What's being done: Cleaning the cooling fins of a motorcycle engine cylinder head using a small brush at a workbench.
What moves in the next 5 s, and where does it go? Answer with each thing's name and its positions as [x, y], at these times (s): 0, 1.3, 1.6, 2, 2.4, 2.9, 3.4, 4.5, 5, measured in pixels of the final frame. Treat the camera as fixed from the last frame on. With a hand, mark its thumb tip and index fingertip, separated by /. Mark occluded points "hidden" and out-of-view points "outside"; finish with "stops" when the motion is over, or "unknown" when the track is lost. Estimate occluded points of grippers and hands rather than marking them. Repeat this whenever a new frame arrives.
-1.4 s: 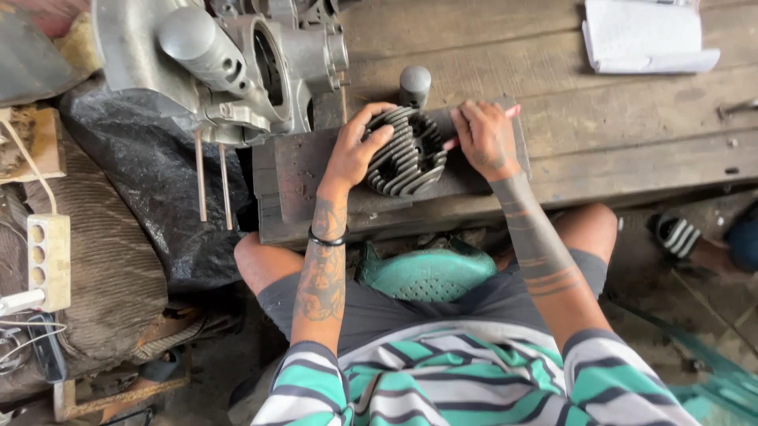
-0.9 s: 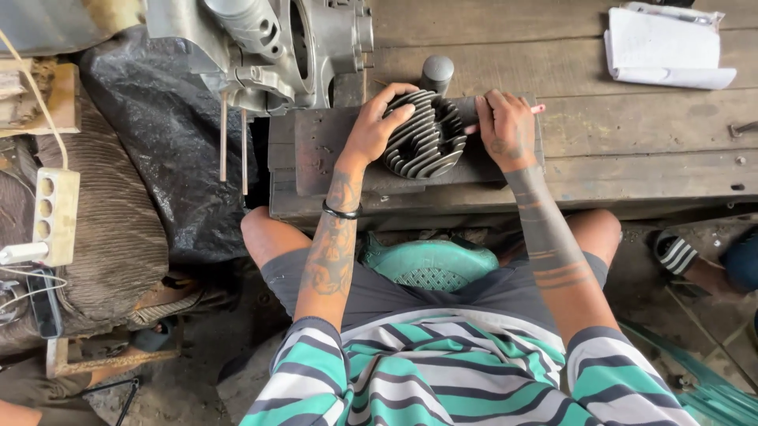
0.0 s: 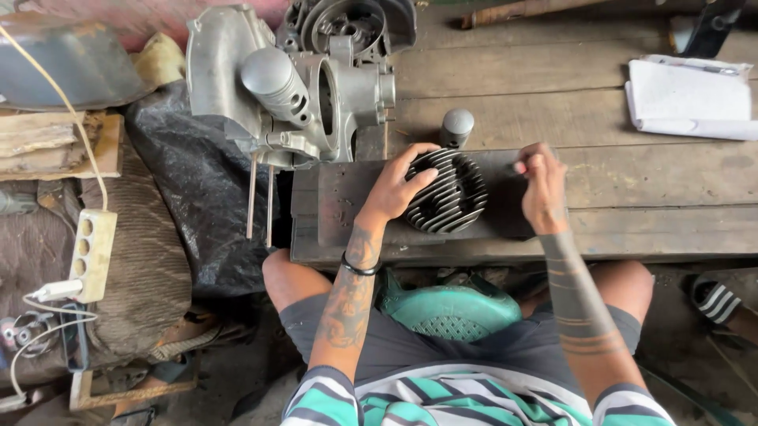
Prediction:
small pink-handled brush: [521, 168] [502, 174] [508, 166] stops
right hand: [538, 152]/[517, 164] [501, 168]/[525, 175] [508, 161]/[528, 170] stops

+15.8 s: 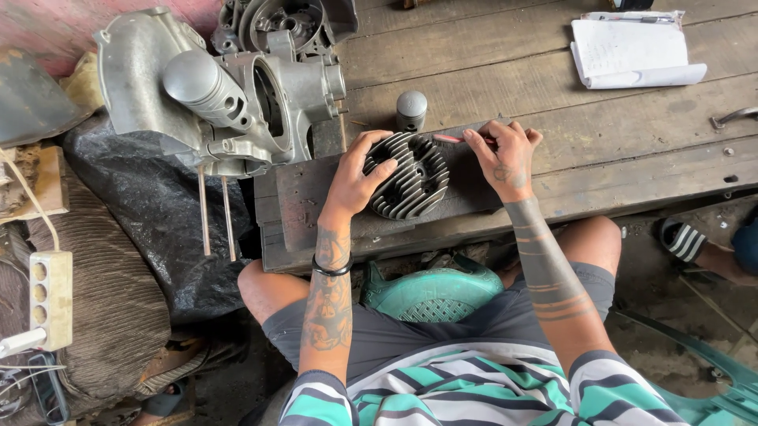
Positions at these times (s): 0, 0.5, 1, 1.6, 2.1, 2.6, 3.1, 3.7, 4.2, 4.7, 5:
right hand: [464, 133]/[477, 143] [464, 135]/[477, 141] [463, 136]/[476, 143] [464, 134]/[479, 142] [465, 135]/[479, 143] [465, 135]/[476, 144] [465, 137]/[476, 145] [440, 126]/[463, 132] [451, 127]/[462, 126] [448, 124]/[458, 128] [450, 121]/[463, 126]

